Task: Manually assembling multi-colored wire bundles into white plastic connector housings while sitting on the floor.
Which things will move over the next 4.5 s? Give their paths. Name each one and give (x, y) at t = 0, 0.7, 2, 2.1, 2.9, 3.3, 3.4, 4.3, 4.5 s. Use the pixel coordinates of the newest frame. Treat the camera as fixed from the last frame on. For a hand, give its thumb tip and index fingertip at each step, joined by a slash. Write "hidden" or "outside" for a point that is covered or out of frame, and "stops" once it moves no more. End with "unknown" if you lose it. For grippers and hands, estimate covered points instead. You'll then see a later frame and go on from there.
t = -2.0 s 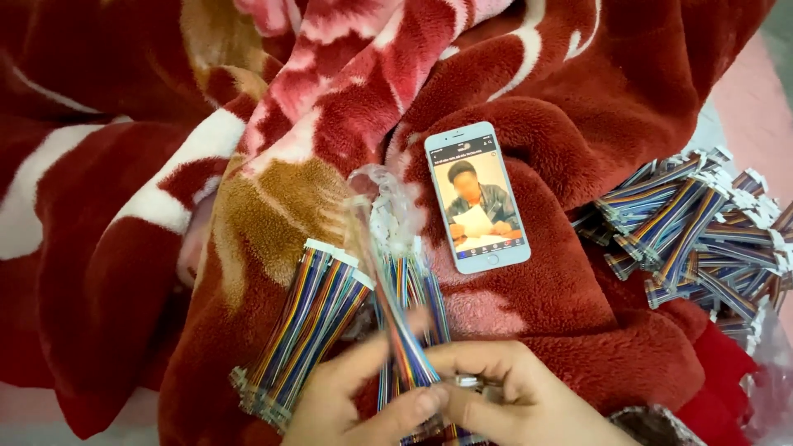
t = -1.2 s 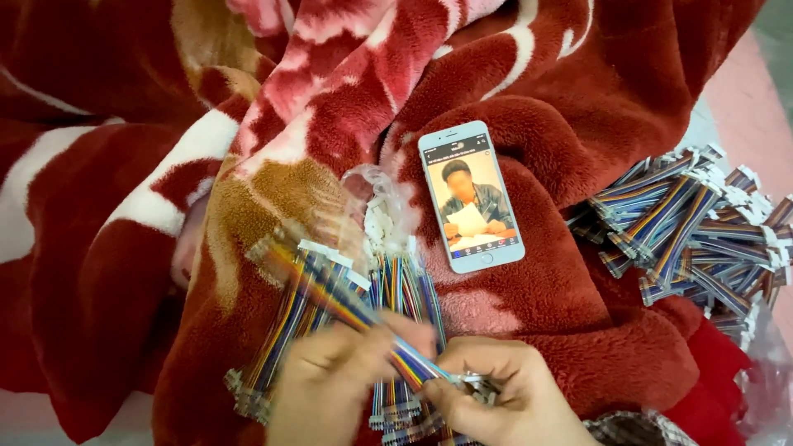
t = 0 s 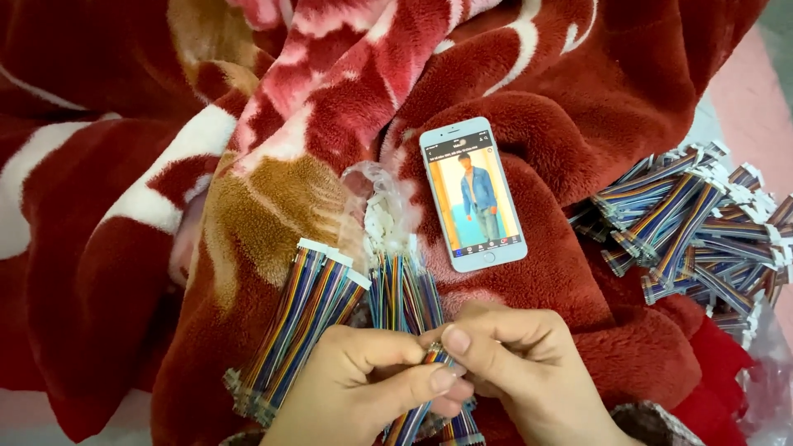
multi-colored wire bundle: (409, 419) (409, 420) (406, 422) (403, 413) (331, 411) (338, 413) (337, 416) (349, 422) (340, 420)
handful of white connector housings: (478, 382) (492, 344) (489, 341) (499, 377) (484, 346) (477, 343) (475, 342) (460, 333) (463, 344)
left hand: (442, 383)/(450, 396) (444, 385)/(451, 397) (438, 367)/(445, 379) (430, 355)/(441, 355) (376, 364)/(386, 376) (377, 362)/(388, 373) (377, 364)/(387, 375) (394, 382)/(403, 394) (387, 372)/(401, 384)
right hand: (459, 337)/(434, 352) (454, 344)/(446, 365) (455, 335)/(436, 343) (472, 313)/(437, 310) (469, 309)/(441, 315) (410, 299)/(417, 272) (408, 295)/(423, 282) (423, 354)/(404, 354) (423, 377)/(397, 366)

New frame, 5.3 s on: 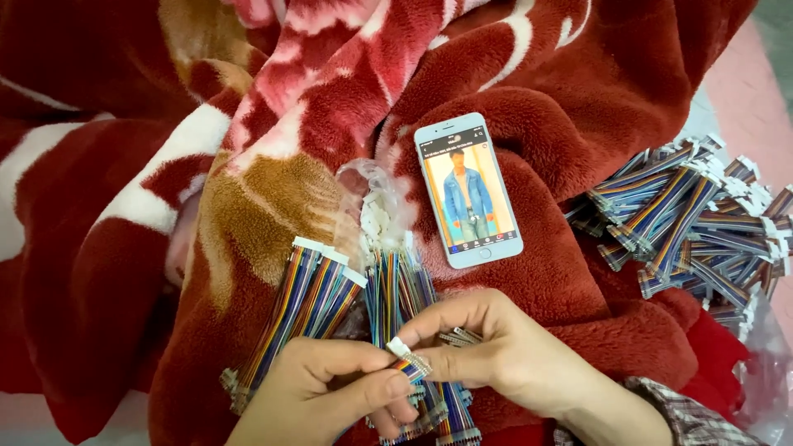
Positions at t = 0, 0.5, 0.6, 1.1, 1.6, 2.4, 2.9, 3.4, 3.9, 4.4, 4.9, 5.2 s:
multi-colored wire bundle: (365, 409) (361, 418) (360, 418) (365, 411) (367, 408) (369, 405) (362, 397) (356, 402) (364, 409) (367, 403) (367, 391) (365, 384)
white plastic connector housing: (400, 348) (425, 348) (426, 353) (426, 356) (423, 357) (425, 357) (415, 349) (424, 343) stops
handful of white connector housings: (460, 337) (480, 329) (479, 332) (484, 333) (479, 336) (480, 338) (470, 342) (479, 332) (481, 333) (480, 334) (479, 338) (476, 341)
left hand: (396, 388)/(408, 399) (404, 396)/(405, 419) (405, 393)/(404, 419) (406, 389)/(400, 420) (405, 391)/(400, 418) (406, 387)/(403, 410) (404, 374)/(400, 406) (390, 354)/(396, 371) (392, 363)/(395, 380) (397, 386)/(410, 390) (396, 365)/(389, 392) (397, 376)/(393, 398)
right hand: (420, 363)/(404, 355) (450, 362)/(428, 343) (451, 366)/(428, 348) (443, 365)/(427, 355) (440, 366)/(428, 358) (440, 365)/(428, 356) (425, 359)/(418, 353) (436, 354)/(429, 344) (440, 355)/(431, 344) (438, 354)/(430, 344) (433, 354)/(428, 349) (431, 355)/(427, 353)

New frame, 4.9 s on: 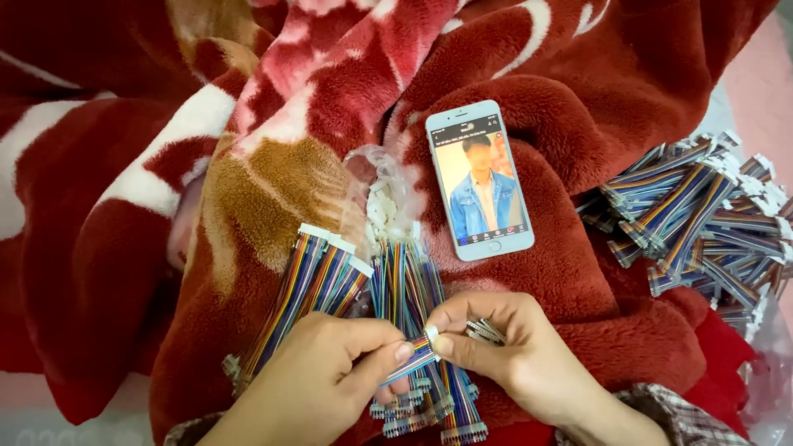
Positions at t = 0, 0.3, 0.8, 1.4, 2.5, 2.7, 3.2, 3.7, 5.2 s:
multi-colored wire bundle: (372, 384) (370, 377) (366, 370) (367, 357) (272, 298) stops
multi-colored wire bundle: hidden hidden hidden hidden (392, 320) (373, 308) (417, 295) (370, 290) (403, 412)
white plastic connector housing: (432, 337) (430, 340) (424, 339) (427, 325) (290, 217) stops
handful of white connector housings: (484, 332) (481, 335) (472, 336) (476, 329) (481, 304) (477, 326) (466, 385) (469, 388) hidden
left hand: (400, 358)/(393, 385) (401, 369)/(396, 391) (399, 362)/(399, 395) (403, 358)/(392, 368) (410, 405)/(402, 337) (364, 359)/(365, 336) (411, 402)/(428, 347) (393, 328)/(420, 320) (434, 365)/(448, 389)
right hand: (438, 348)/(433, 343) (435, 348)/(431, 347) (430, 350)/(426, 351) (433, 336)/(425, 325) (450, 295)/(430, 302) (437, 318)/(415, 346) (427, 409)/(418, 422) (427, 401)/(438, 422) (451, 327)/(425, 342)

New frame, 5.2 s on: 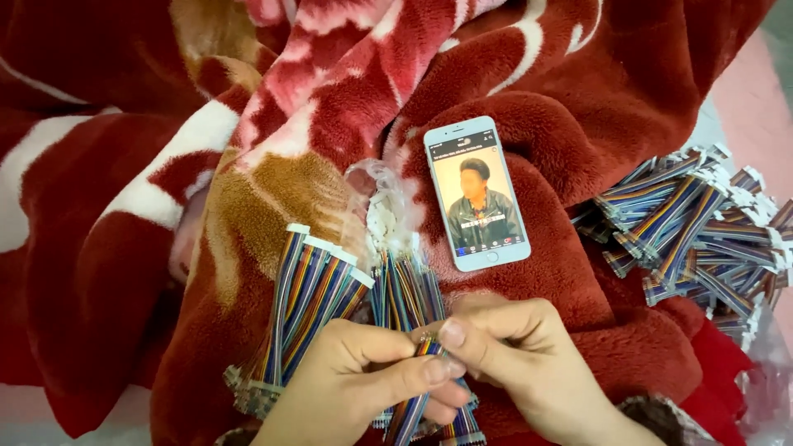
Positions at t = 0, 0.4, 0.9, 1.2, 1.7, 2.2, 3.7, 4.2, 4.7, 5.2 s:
multi-colored wire bundle: (408, 416) (409, 415) (403, 403) (394, 393) (383, 380) (377, 413) (378, 419) (369, 423) stops
white plastic connector housing: hidden hidden hidden hidden hidden (442, 331) (447, 367) stops
handful of white connector housings: hidden hidden hidden hidden (480, 343) (479, 344) (495, 361) stops
left hand: (437, 369)/(451, 393) (443, 374)/(455, 391) (441, 363)/(445, 385) (428, 356)/(442, 362) (417, 350)/(431, 352) (419, 377)/(435, 384) (421, 401)/(420, 428) (422, 406)/(421, 430) (418, 402)/(419, 427) (416, 401)/(418, 426)
right hand: (453, 331)/(428, 347) (456, 320)/(467, 366) (453, 326)/(433, 335) (458, 319)/(425, 324) (478, 319)/(426, 281) (455, 354)/(422, 304) (463, 381)/(430, 364) (462, 384)/(432, 373) stops

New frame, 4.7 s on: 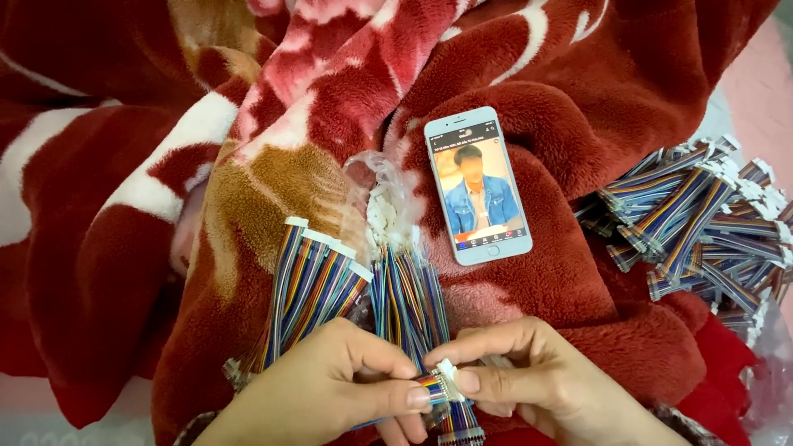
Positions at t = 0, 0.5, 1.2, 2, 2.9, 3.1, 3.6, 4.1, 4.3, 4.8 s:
multi-colored wire bundle: (369, 421) (369, 420) (372, 415) (371, 408) (371, 409) (373, 409) (381, 408) (377, 390) (377, 384) (373, 378)
white plastic connector housing: (449, 373) (447, 371) (445, 368) (439, 370) (440, 365) (440, 364) (441, 361) (440, 354) stops
handful of white connector housings: (498, 363) (496, 361) (496, 359) (497, 362) (493, 357) (494, 357) (494, 354) (493, 351) stops
left hand: (416, 403)/(418, 428) (415, 402)/(416, 426) (418, 401)/(414, 427) (410, 393)/(408, 416) (402, 368)/(401, 387) (405, 366)/(397, 386) (407, 369)/(399, 390) (400, 382)/(396, 413) (409, 374)/(402, 409) (410, 374)/(406, 403)
right hand: (463, 385)/(433, 372) (460, 383)/(432, 371) (456, 380)/(429, 369) (447, 383)/(430, 375) (447, 378)/(431, 372) (447, 375)/(431, 373) (448, 375)/(431, 369) (448, 368)/(439, 363) (446, 365)/(439, 364) (446, 361)/(436, 357)

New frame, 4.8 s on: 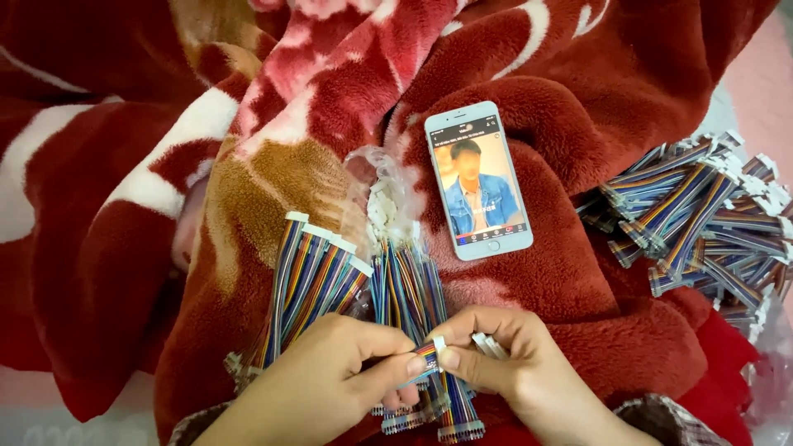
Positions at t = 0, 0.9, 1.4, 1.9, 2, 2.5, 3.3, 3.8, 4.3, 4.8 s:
multi-colored wire bundle: (372, 374) (357, 360) (368, 364) (366, 358) (366, 358) (290, 292) (278, 293) stops
multi-colored wire bundle: hidden hidden hidden hidden hidden hidden (431, 301) (408, 281) (383, 282) (401, 332)
white plastic connector housing: (440, 348) (434, 350) (434, 344) (429, 339) (429, 339) (323, 220) stops
handful of white connector housings: (488, 346) (484, 342) (484, 341) (480, 342) (480, 342) hidden hidden (485, 376) (479, 382) (526, 363)
left hand: (409, 370)/(404, 399) (406, 361)/(392, 364) (403, 378)/(394, 372) (408, 371)/(396, 378) (410, 369)/(401, 376) (302, 300)/(283, 230) (446, 408)/(438, 372) (435, 365)/(454, 336) (421, 326)/(444, 330) (393, 334)/(415, 332)
right hand: (445, 358)/(435, 354) (443, 357)/(432, 352) (439, 353)/(431, 347) (436, 348)/(428, 343) (436, 348)/(429, 343) (464, 310)/(441, 325) (455, 361)/(440, 393) (443, 391)/(432, 408) (436, 407)/(436, 420) (455, 375)/(446, 384)

